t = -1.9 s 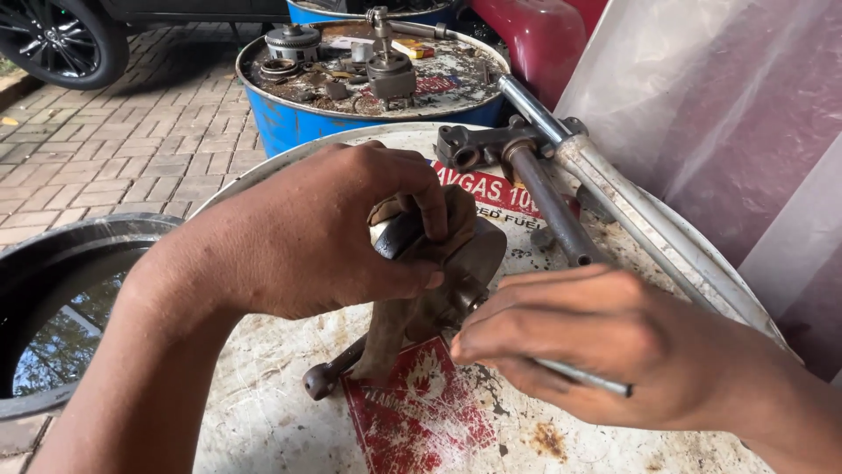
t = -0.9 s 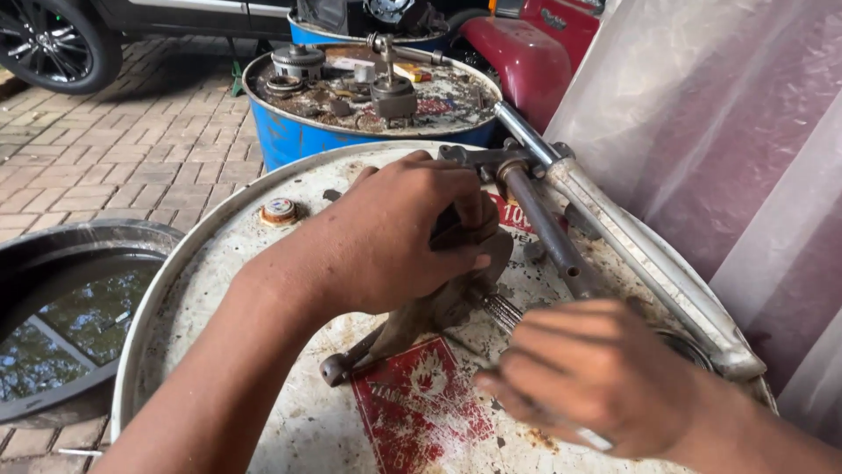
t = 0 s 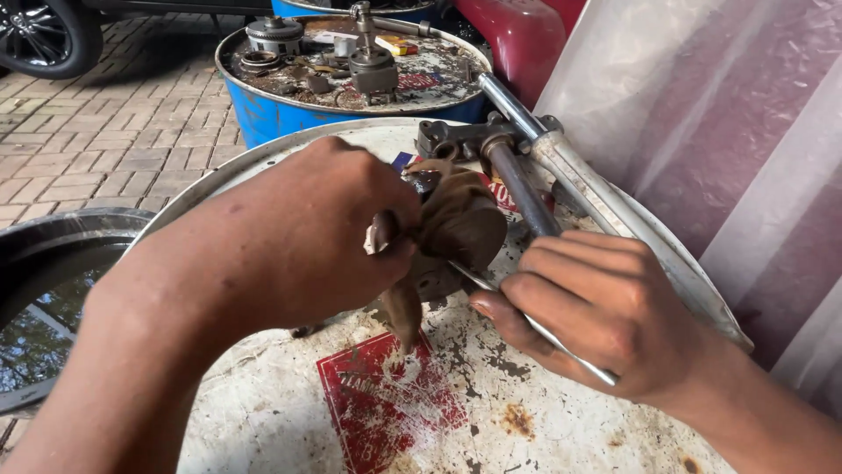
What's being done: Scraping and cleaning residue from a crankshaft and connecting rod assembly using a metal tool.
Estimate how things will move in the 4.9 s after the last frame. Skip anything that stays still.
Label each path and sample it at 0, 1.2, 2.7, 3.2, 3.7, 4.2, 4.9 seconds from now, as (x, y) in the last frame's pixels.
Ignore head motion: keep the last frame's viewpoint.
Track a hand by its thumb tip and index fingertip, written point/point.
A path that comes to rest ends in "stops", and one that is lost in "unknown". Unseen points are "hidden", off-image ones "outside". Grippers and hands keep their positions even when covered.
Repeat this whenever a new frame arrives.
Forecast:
crankshaft with connecting rod: (454, 244) (440, 253) (444, 248) (470, 243) (468, 244) (481, 243) (477, 247)
thin metal-handled wire brush: (529, 320) (528, 295) (566, 259) (576, 279) (584, 276) (601, 264) (607, 275)
dirty brown rag: (428, 230) (413, 220) (425, 210) (442, 213) (447, 209) (478, 190) (476, 198)
left hand: (385, 246)/(379, 271) (387, 231)/(403, 239) (410, 228)/(408, 248) (416, 226)/(412, 238) (433, 233)/(431, 247) (461, 232)/(439, 251) (453, 223)/(496, 203)
right hand: (474, 298)/(516, 307) (488, 289)/(514, 298) (532, 248)/(545, 258) (532, 261)/(577, 291) (543, 254)/(577, 290) (560, 229)/(613, 276) (546, 250)/(595, 279)

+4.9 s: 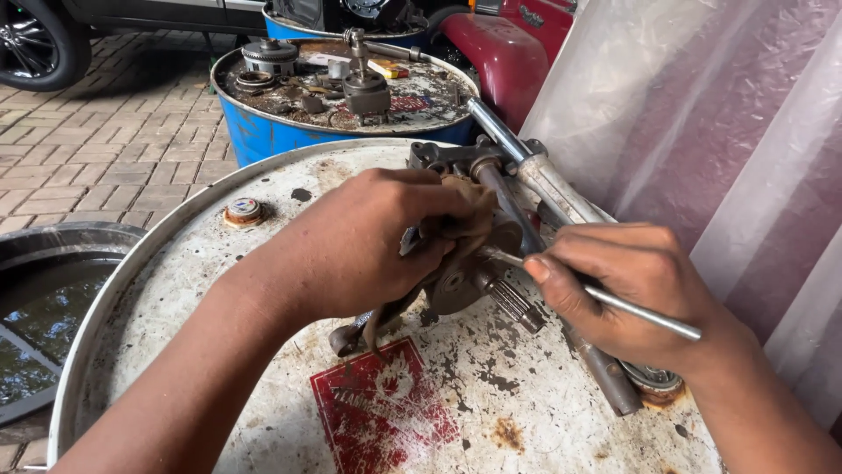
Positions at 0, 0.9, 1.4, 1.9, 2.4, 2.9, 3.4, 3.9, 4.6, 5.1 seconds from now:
thin metal-handled wire brush: (588, 291) (596, 287) (568, 325) (569, 327) (606, 275) (577, 306) (582, 308) (606, 272) (602, 268) (575, 301)
left hand: (445, 240)/(485, 222) (455, 250)/(434, 271) (443, 248)/(429, 267) (444, 246)/(431, 268) (445, 246)/(451, 259) (450, 245)/(451, 264) (449, 249)/(449, 269) (445, 245)/(443, 267) (445, 244)/(451, 260) (445, 248)/(459, 260)
right hand: (532, 267)/(578, 295) (535, 259)/(569, 287) (507, 287)/(540, 315) (501, 292)/(545, 318) (548, 248)/(575, 282) (513, 290)/(546, 317) (518, 285)/(546, 310) (553, 256)/(567, 283) (547, 249)/(569, 283) (513, 289)/(547, 315)

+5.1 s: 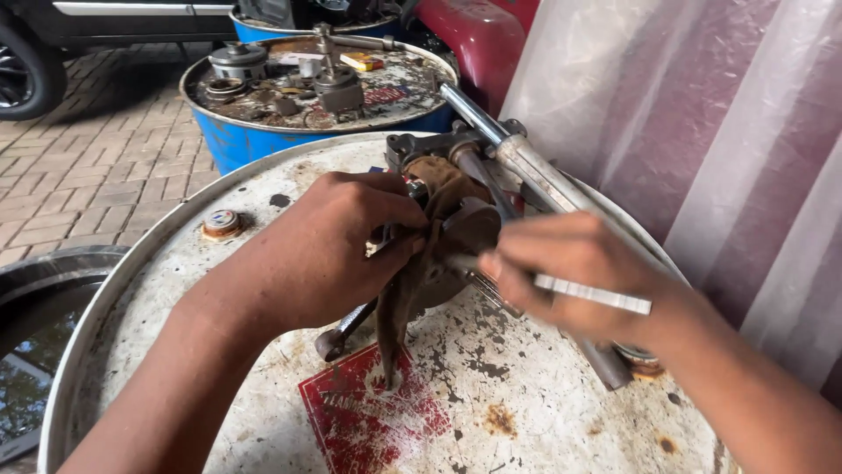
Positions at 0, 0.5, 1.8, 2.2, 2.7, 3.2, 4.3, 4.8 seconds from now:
thin metal-handled wire brush: (547, 283) (569, 260) (574, 253) (557, 284) (548, 288) (558, 285) (530, 327) (525, 325)
right hand: (484, 278)/(522, 300) (515, 244)/(539, 275) (518, 237)/(542, 268) (493, 263)/(519, 292) (490, 272)/(521, 303) (498, 260)/(522, 289) (466, 289)/(501, 326) (463, 296)/(500, 324)

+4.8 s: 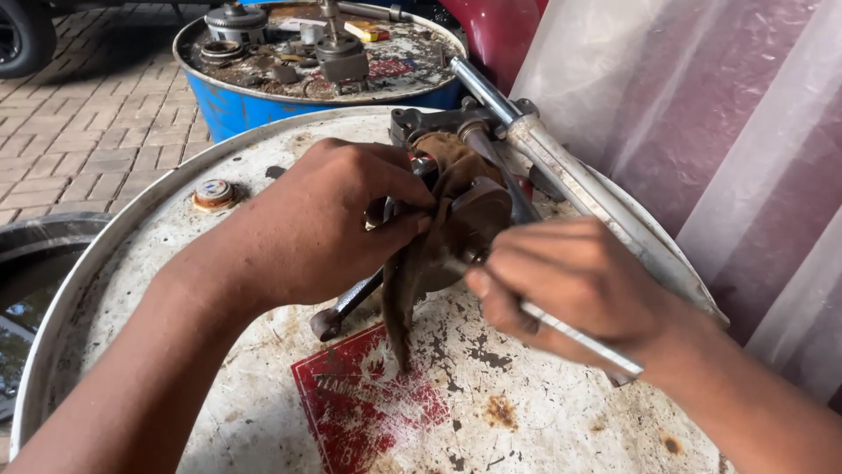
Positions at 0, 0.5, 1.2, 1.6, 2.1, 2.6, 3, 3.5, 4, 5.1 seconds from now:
thin metal-handled wire brush: (539, 316) (554, 296) (523, 318) (558, 287) (556, 284) (563, 287) (559, 273) (579, 265) (582, 260) (637, 191)
dirty brown rag: (445, 195) (446, 192) (444, 192) (446, 189) (444, 190) (443, 189) (442, 189) (441, 189) (445, 187) (459, 176)
left hand: (419, 224)/(444, 237) (415, 220)/(432, 239) (414, 221)/(419, 239) (413, 221)/(417, 242) (408, 222)/(417, 241) (407, 223)/(408, 244) (411, 223)/(414, 244) (407, 225)/(418, 244) (415, 222)/(427, 242) (447, 237)/(427, 233)
right hand: (475, 283)/(512, 313) (488, 255)/(533, 283) (461, 292)/(490, 317) (483, 264)/(538, 294) (491, 263)/(536, 297) (492, 245)/(539, 286) (499, 232)/(537, 267) (511, 248)/(547, 284) (519, 240)/(544, 271) (582, 159)/(599, 214)

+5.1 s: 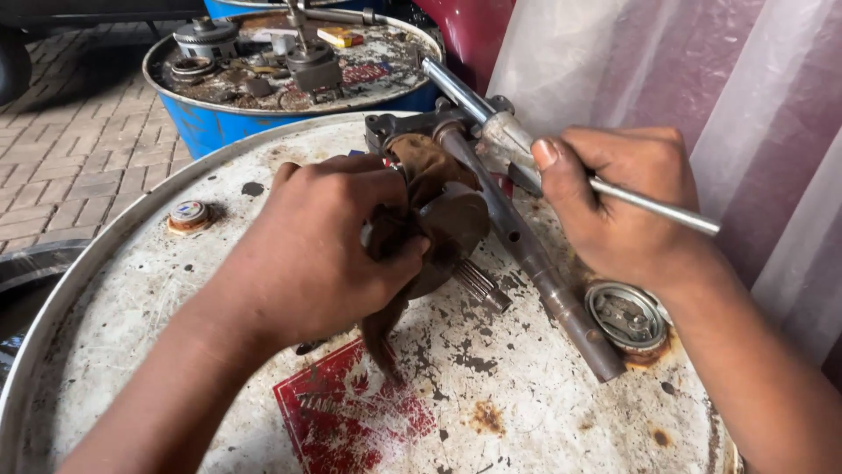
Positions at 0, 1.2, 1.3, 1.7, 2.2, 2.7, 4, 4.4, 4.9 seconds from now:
thin metal-handled wire brush: (599, 187) (591, 211) (592, 212) (589, 215) (594, 216) (589, 223) (576, 230) stops
dirty brown rag: (421, 184) (414, 172) (409, 173) (408, 174) (415, 172) (395, 187) (384, 188) stops
left hand: (413, 247)/(393, 244) (471, 217)/(394, 229) (472, 220)/(396, 207) (424, 263)/(395, 252) (430, 254)/(409, 210) (460, 204)/(370, 270) (397, 282)/(370, 273) (435, 260)/(365, 265) (399, 262)/(351, 274)
right hand: (541, 159)/(565, 213) (524, 180)/(571, 230) (524, 180)/(571, 231) (525, 184)/(560, 235) (527, 186)/(569, 236) (522, 196)/(563, 241) (510, 205)/(564, 243) stops

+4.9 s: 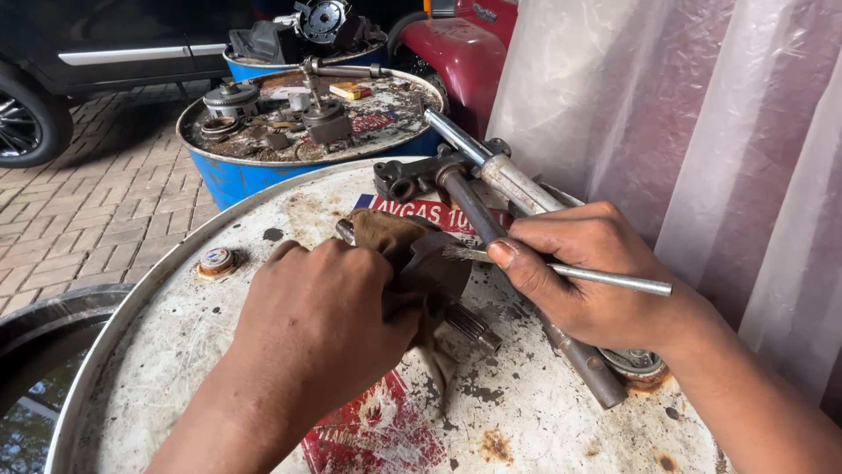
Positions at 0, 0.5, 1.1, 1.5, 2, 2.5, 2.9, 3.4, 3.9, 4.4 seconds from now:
thin metal-handled wire brush: (556, 270) (546, 286) (531, 287) (503, 338) (504, 327) (518, 332) (506, 349) (518, 310) (490, 351) (515, 305)
left hand: (405, 300)/(363, 312) (448, 274)/(390, 301) (400, 325)/(353, 323) (431, 258)/(398, 273) (418, 328)/(377, 295) (405, 339)/(367, 317) (390, 337)/(357, 326) (387, 347)/(357, 335) (396, 331)/(361, 320) (403, 310)/(379, 300)
right hand: (495, 250)/(545, 279) (486, 265)/(547, 293) (471, 274)/(533, 295) (453, 330)/(495, 345) (447, 324)/(512, 334) (457, 308)/(483, 329) (441, 330)/(484, 356) (457, 299)/(489, 322) (449, 335)/(478, 347) (458, 286)/(504, 310)

